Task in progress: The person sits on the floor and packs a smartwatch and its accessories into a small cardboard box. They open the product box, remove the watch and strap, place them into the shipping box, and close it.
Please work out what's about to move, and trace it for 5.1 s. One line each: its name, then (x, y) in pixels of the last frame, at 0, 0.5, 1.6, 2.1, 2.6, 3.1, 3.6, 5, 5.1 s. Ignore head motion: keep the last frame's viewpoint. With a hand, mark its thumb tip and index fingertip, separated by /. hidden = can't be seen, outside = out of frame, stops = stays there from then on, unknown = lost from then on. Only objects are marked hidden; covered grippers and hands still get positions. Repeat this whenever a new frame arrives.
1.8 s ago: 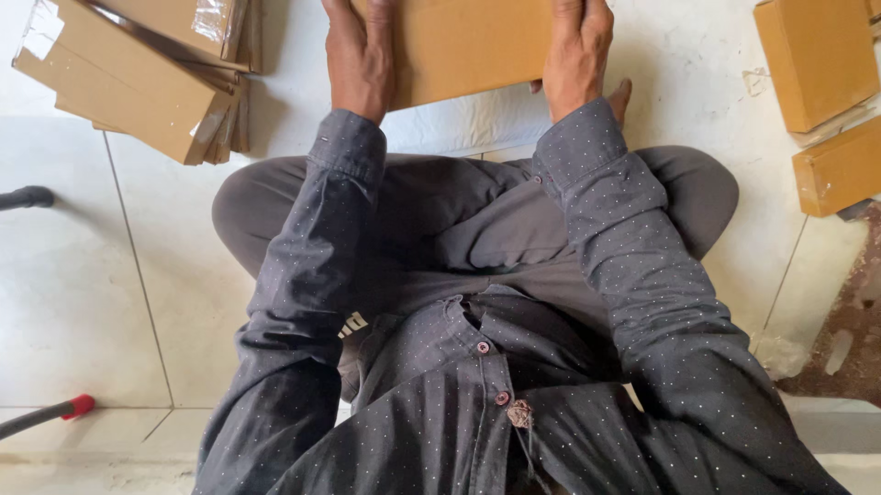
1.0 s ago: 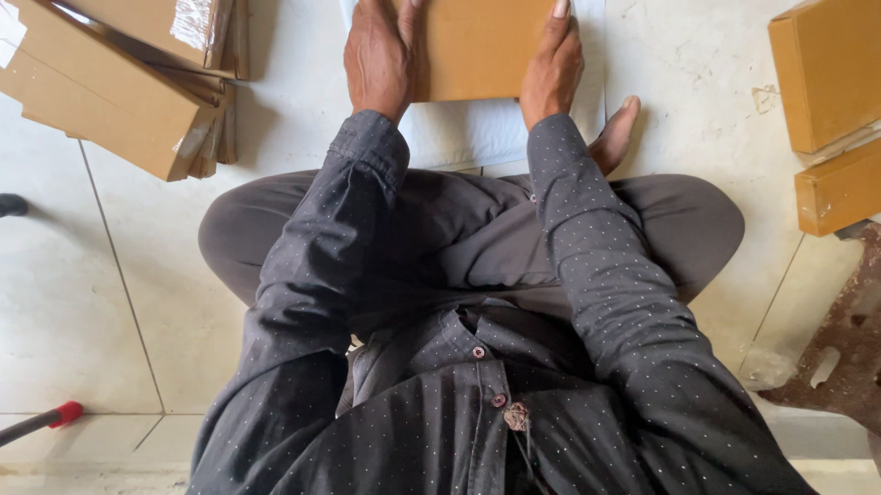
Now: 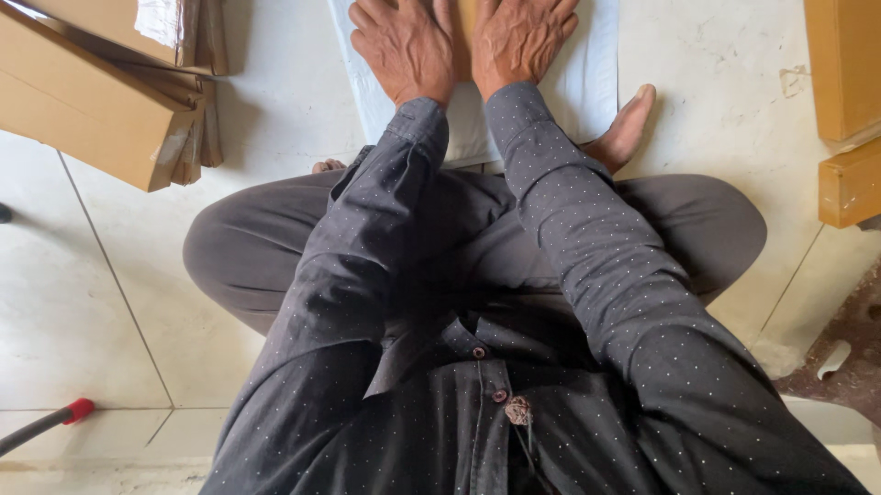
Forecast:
brown cardboard box: (465, 28) (466, 27) (463, 49) (460, 21) (460, 29) (467, 38) (459, 27) stops
left hand: outside outside (413, 17)/(396, 7) outside (393, 29)/(359, 17) (402, 33)/(382, 42) (398, 15)/(353, 12) outside/(353, 6) outside/(354, 8)

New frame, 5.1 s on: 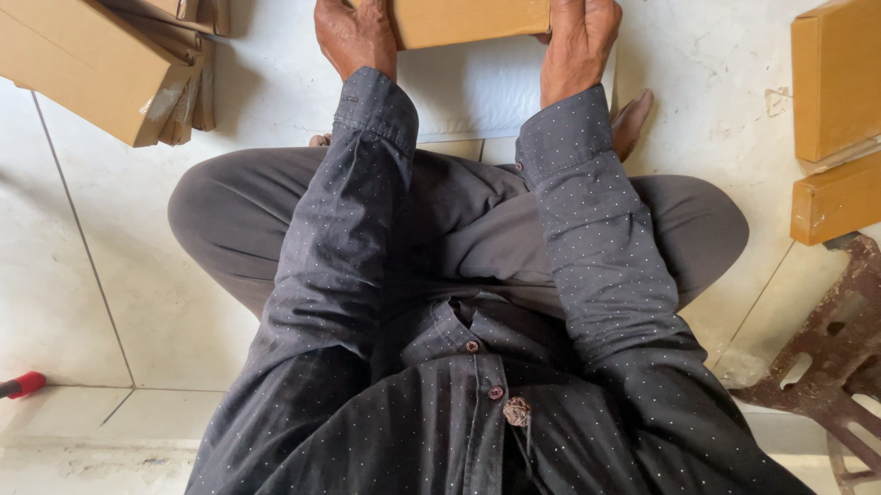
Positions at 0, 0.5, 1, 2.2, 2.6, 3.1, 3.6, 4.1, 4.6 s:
brown cardboard box: (469, 19) (471, 24) (483, 30) (464, 16) (475, 26) (472, 38) (471, 42) (477, 38) (474, 31)
left hand: outside outside outside/(375, 2) outside (460, 8)/outside (458, 9)/outside (464, 8)/outside (488, 109)/outside (458, 105)/outside
right hand: outside outside outside (508, 1)/outside (482, 5)/outside unknown

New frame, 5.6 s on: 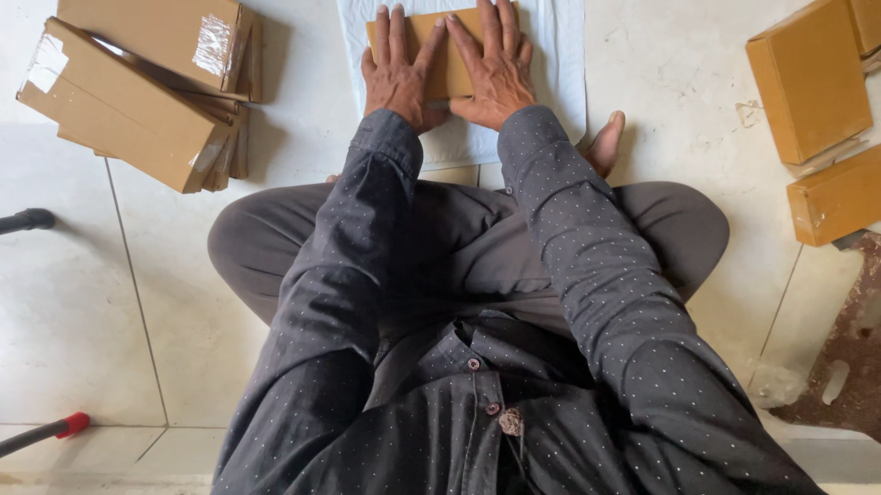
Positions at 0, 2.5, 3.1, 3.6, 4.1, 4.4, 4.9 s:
brown cardboard box: (445, 55) hidden hidden (427, 56) (424, 38) (428, 40) (446, 48)

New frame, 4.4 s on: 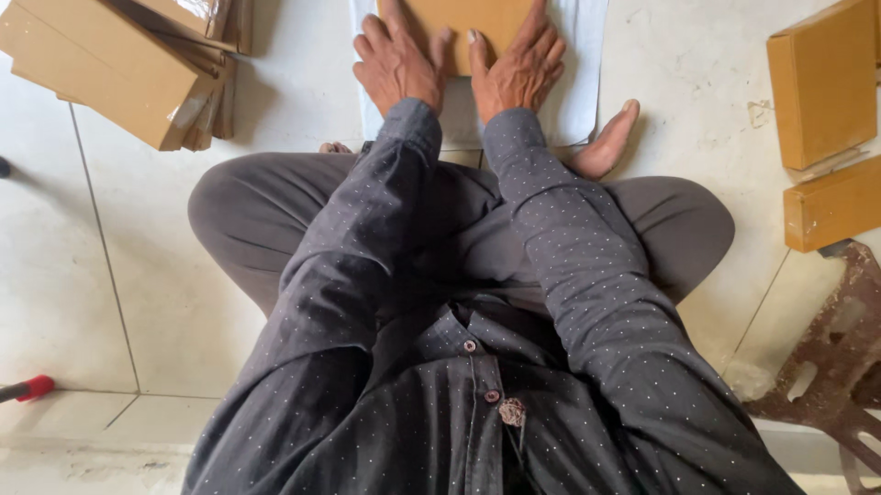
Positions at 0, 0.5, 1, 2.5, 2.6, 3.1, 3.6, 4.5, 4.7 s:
brown cardboard box: (461, 28) (484, 43) (480, 61) outside stops
brown cardboard box: hidden outside outside outside outside outside outside (678, 11) outside
left hand: (438, 33)/(382, 4) (420, 8)/(398, 2) (410, 3)/(393, 7) (466, 95)/(473, 104) (471, 95)/(474, 105) (435, 49)/(441, 55) (471, 27)/(468, 32) outside/(421, 2) outside
right hand: (486, 40)/(548, 4) outside/(550, 22) outside (378, 49)/(380, 26) (453, 69)/(450, 41) (527, 17)/(523, 8) (686, 54)/(746, 10) (618, 29)/outside (595, 22)/outside

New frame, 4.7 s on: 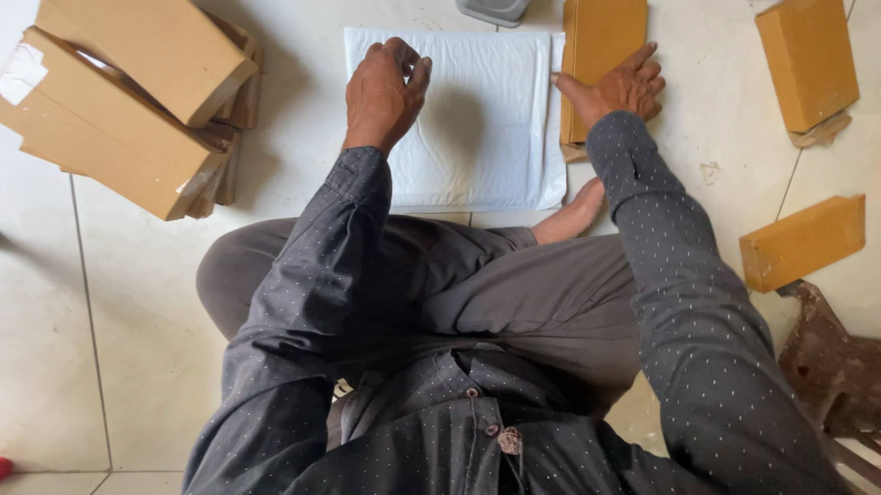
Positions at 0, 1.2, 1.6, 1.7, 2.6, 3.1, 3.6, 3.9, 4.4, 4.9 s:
black smartwatch box lid: hidden hidden outside outside (437, 83) (448, 90) (463, 97) (464, 90) (470, 92) (448, 77)
white smartwatch box tray: hidden hidden hidden hidden (447, 89) (454, 96) (480, 100) (479, 97) (487, 100) (485, 90)
left hand: (427, 62)/(414, 65) (351, 8)/outside (371, 18)/outside (369, 17)/outside (449, 91)/(433, 101) (456, 96)/(439, 89) (477, 107)/(440, 81) (474, 89)/(462, 78) (477, 93)/(449, 56) (453, 69)/(438, 45)
right hand: (559, 83)/(659, 46) (469, 142)/(491, 104) (464, 147)/(484, 113) (464, 145)/(486, 111) (463, 110)/(453, 87) (465, 88)/(454, 104) (489, 101)/(483, 91) (493, 73)/(477, 85) (505, 75)/(478, 79) (533, 59)/(506, 53)

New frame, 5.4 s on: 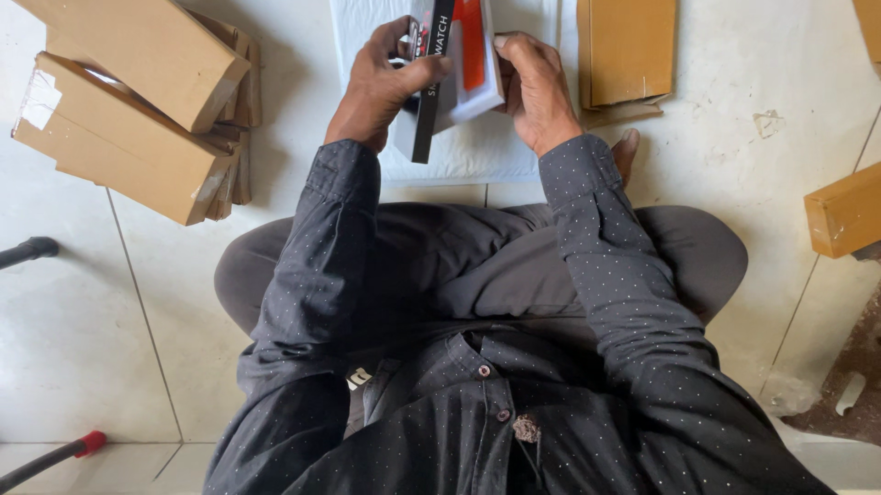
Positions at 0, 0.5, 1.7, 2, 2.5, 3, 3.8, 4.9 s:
black smartwatch box lid: (424, 71) (468, 85) (330, 35) (345, 46) (351, 63) stops
white smartwatch box tray: (468, 55) (504, 75) (430, 63) (457, 51) (299, 50) (309, 57) (337, 90) (396, 81)
smartwatch body: hidden hidden (489, 41) (489, 41) (489, 41) (489, 41) (476, 38) (477, 74)
long orange watch strap: (472, 41) (493, 68) (440, 94) (426, 101) (426, 101) (426, 101) (426, 101) hidden
left hand: (439, 66)/(414, 25) (466, 84)/(482, 85) (361, 26)/(279, 4) (376, 21)/(302, 4) outside/(238, 11) (244, 22)/(256, 22) (296, 39)/(285, 44) (363, 50)/(371, 55)
right hand: (504, 38)/(487, 45) (501, 79)/(487, 68) (452, 79)/(447, 56) (486, 49)/(483, 22) (555, 21)/(549, 9) (548, 43)/(549, 28) (476, 62)/(481, 15) (504, 69)/(495, 32)

